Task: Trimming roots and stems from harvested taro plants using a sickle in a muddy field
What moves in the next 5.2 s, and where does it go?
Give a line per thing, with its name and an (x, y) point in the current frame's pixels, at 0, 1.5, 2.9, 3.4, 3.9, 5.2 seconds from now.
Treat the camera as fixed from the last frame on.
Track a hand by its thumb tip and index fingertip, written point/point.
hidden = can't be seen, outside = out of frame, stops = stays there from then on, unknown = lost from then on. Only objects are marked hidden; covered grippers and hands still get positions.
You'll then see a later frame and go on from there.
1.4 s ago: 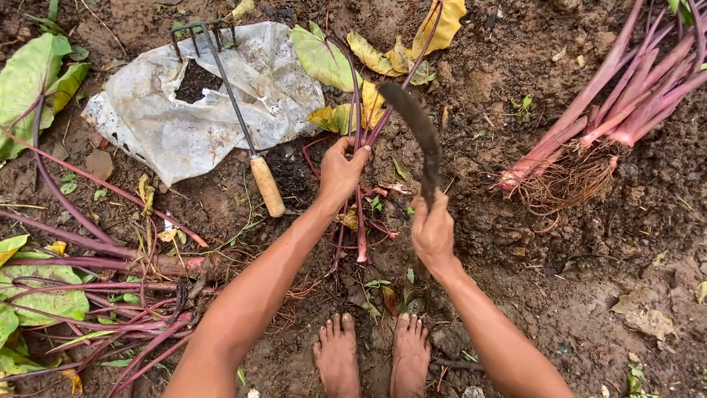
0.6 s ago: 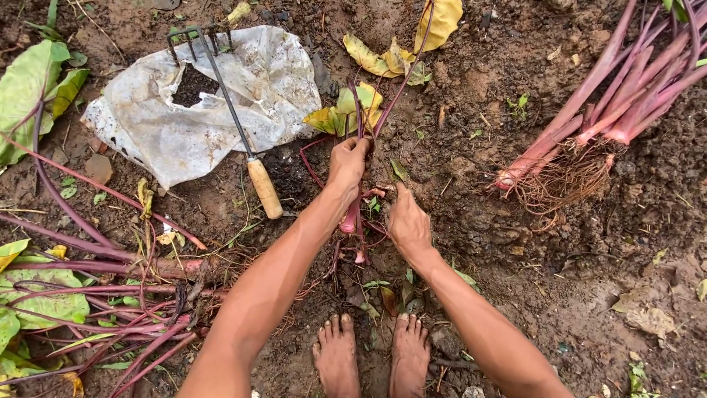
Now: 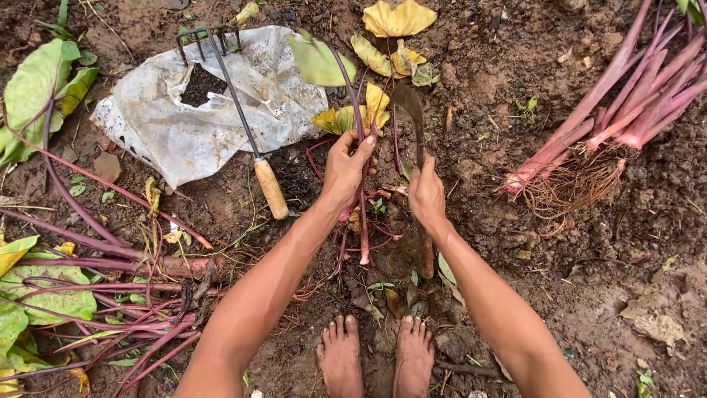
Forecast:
thick reddish taro stalk with leaf: (359, 127) (356, 111) (365, 104) (374, 101) (334, 71) (382, 157)
left hand: (373, 137)/(372, 136) (394, 171)/(388, 153) (394, 160)/(387, 141) (373, 155)/(379, 131) (347, 116)/(351, 88) (413, 199)/(408, 192)
right hand: (419, 172)/(417, 161) (398, 186)/(396, 183) (409, 173)/(406, 173) (410, 192)/(405, 178) (383, 200)/(372, 208) (399, 221)/(404, 201)

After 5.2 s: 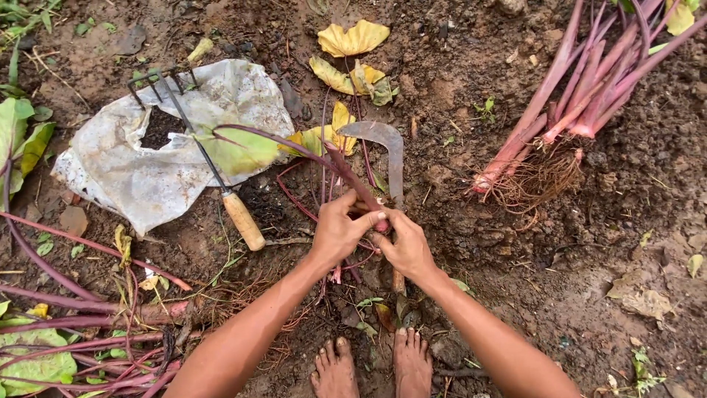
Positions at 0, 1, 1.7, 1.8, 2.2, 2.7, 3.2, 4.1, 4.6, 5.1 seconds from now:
thick reddish taro stalk with leaf: (348, 177) outside hidden hidden hidden hidden hidden hidden hidden hidden
left hand: (382, 215)/(376, 209) (452, 215)/(457, 204) (251, 319)/(255, 301) (231, 330)/(234, 313) (132, 391)/(122, 383) (151, 363)/(137, 352) (185, 362)/(169, 347) (129, 389)/(137, 383) outside outside
right hand: (375, 237)/(377, 217) (615, 112)/(639, 111) (256, 292)/(253, 286) (223, 300)/(216, 298) (155, 300)/(145, 298) (156, 279)/(165, 280) (121, 293)/(114, 296) (161, 369)/(151, 370) (156, 334)/(145, 335) (173, 351)/(164, 354)

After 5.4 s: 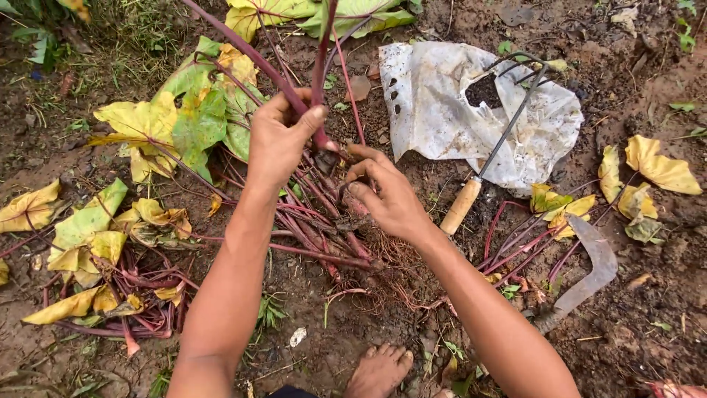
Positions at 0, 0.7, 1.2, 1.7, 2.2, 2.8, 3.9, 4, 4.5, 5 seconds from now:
forked purple taro stalk: (298, 102) (294, 82) (238, 59) (218, 38) (356, 91) (657, 226) (660, 219) (651, 227) (633, 246) (639, 232)
wilted golden taro leaf with stem: hidden hidden (60, 175) (63, 117) (141, 81) (584, 29) hidden hidden hidden hidden
left hand: (327, 112)/(324, 102) (308, 82)/(305, 74) (248, 50)/(239, 39) (215, 31)/(197, 14) (371, 94)/(367, 84) (640, 241)/(637, 227) (610, 255)/(611, 232) (608, 265)/(604, 238) (613, 278)/(594, 264) (618, 247)/(603, 238)
right hand: (354, 185)/(349, 180) (353, 231)/(343, 219) (361, 170)/(356, 169) (344, 124)/(344, 120) (391, 202)/(388, 195) (580, 287)/(612, 261) (561, 316)/(560, 314) (537, 315)/(538, 306) (577, 295)/(582, 292) (529, 322)/(527, 318)

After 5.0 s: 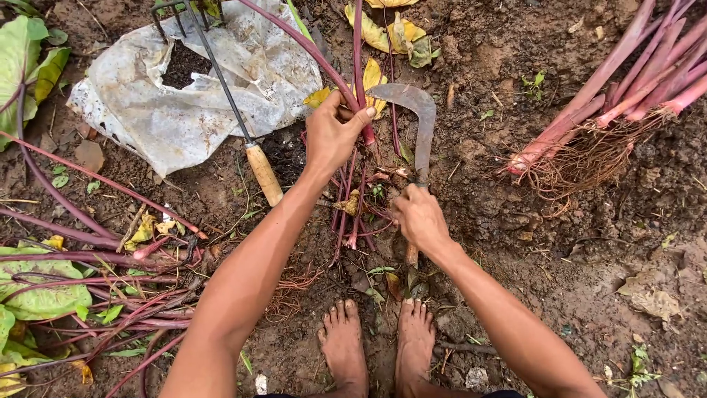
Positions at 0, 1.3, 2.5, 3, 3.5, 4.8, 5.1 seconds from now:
forked purple taro stalk: (353, 97) (347, 127) (351, 114) (369, 123) (372, 125) (335, 106) (349, 111)
yellow-green taro leaf: hidden (89, 169) (151, 16) (187, 5) (177, 14) (146, 1) (180, 7)
left hand: (369, 114)/(357, 114) (386, 160)/(374, 153) (364, 134)/(361, 133) (380, 149)/(378, 145) (383, 148)/(381, 146) (351, 122)/(354, 112) (380, 141)/(383, 128)
right hand: (400, 208)/(398, 206) (421, 176)/(423, 173) (418, 178)/(420, 172) (407, 174)/(397, 164) (410, 174)/(405, 175) (424, 162)/(426, 158) (397, 170)/(402, 154)

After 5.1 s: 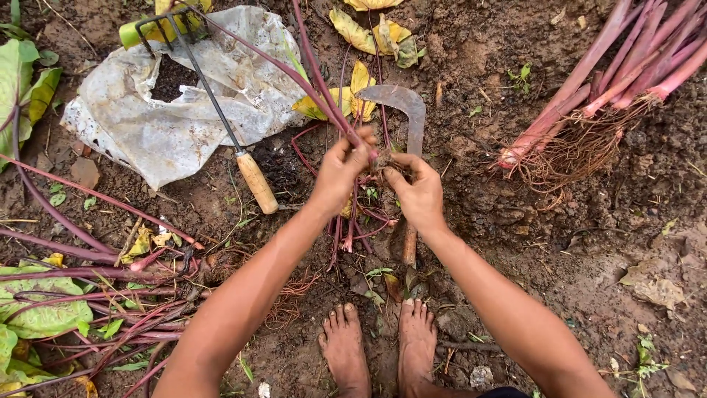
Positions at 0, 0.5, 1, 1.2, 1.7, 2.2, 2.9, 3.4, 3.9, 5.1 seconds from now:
curved sickle with wooden handle: (414, 148) (414, 148) (414, 148) (414, 148) (406, 153) (422, 132) (363, 158) (350, 172) (347, 167) (389, 146)
forked purple taro stalk: (337, 116) (378, 146) (356, 171) (342, 154) (336, 150) (322, 135) (332, 106) (333, 101) (327, 104) (353, 164)
wilted golden taro leaf with stem: hidden hidden (498, 12) (415, 15) (404, 35) (407, 15) outside outside (419, 4) hidden
yellow-green taro leaf: (164, 24) (211, 32) (251, 39) (300, 30) (225, 22) (216, 12) outside hidden hidden (417, 2)
left hand: (369, 144)/(371, 131) (390, 185)/(383, 173) (373, 215)/(367, 197) (355, 174)/(354, 170) (351, 171)/(347, 166) (342, 154)/(337, 147) (355, 117)/(354, 116) (353, 125)/(352, 123) (345, 130)/(347, 124) (350, 177)/(363, 177)
right hand: (388, 172)/(392, 156) (394, 164)/(397, 145) (396, 118)/(392, 114) (401, 127)/(398, 123) (402, 141)/(421, 140) (442, 119)/(455, 117) (369, 145)/(377, 109) (367, 134)/(371, 113) (347, 125)/(359, 109) (418, 102)/(380, 108)

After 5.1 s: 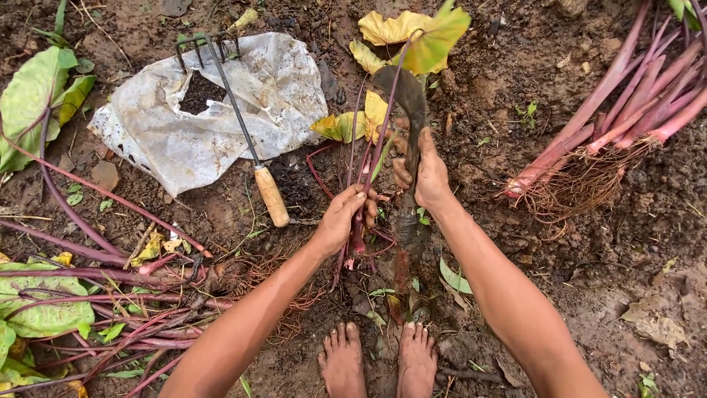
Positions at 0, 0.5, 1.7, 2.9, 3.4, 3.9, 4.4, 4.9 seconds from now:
curved sickle with wooden handle: (412, 166) (397, 182) (408, 186) (406, 202) (384, 197) (391, 200) stops
forked purple taro stalk: (367, 182) (360, 150) (376, 155) (355, 148) (344, 158) (378, 133) (379, 137) (334, 136)
yellow-green taro leaf: (436, 39) (423, 53) (431, 122) (381, 112) stops
left hand: (363, 194)/(375, 195) (362, 158)/(364, 145) (377, 172)/(383, 178) (357, 149)/(363, 147) (269, 88)/(281, 88) (393, 170)/(390, 165) (388, 187)/(383, 176) (374, 171)/(367, 164)
right hand: (433, 128)/(397, 132) (402, 162)/(380, 158) (414, 181)/(399, 162) (381, 163)/(399, 152) (392, 192)/(363, 207) (390, 198)/(400, 169) (399, 200)/(398, 192) (390, 215)/(387, 210)

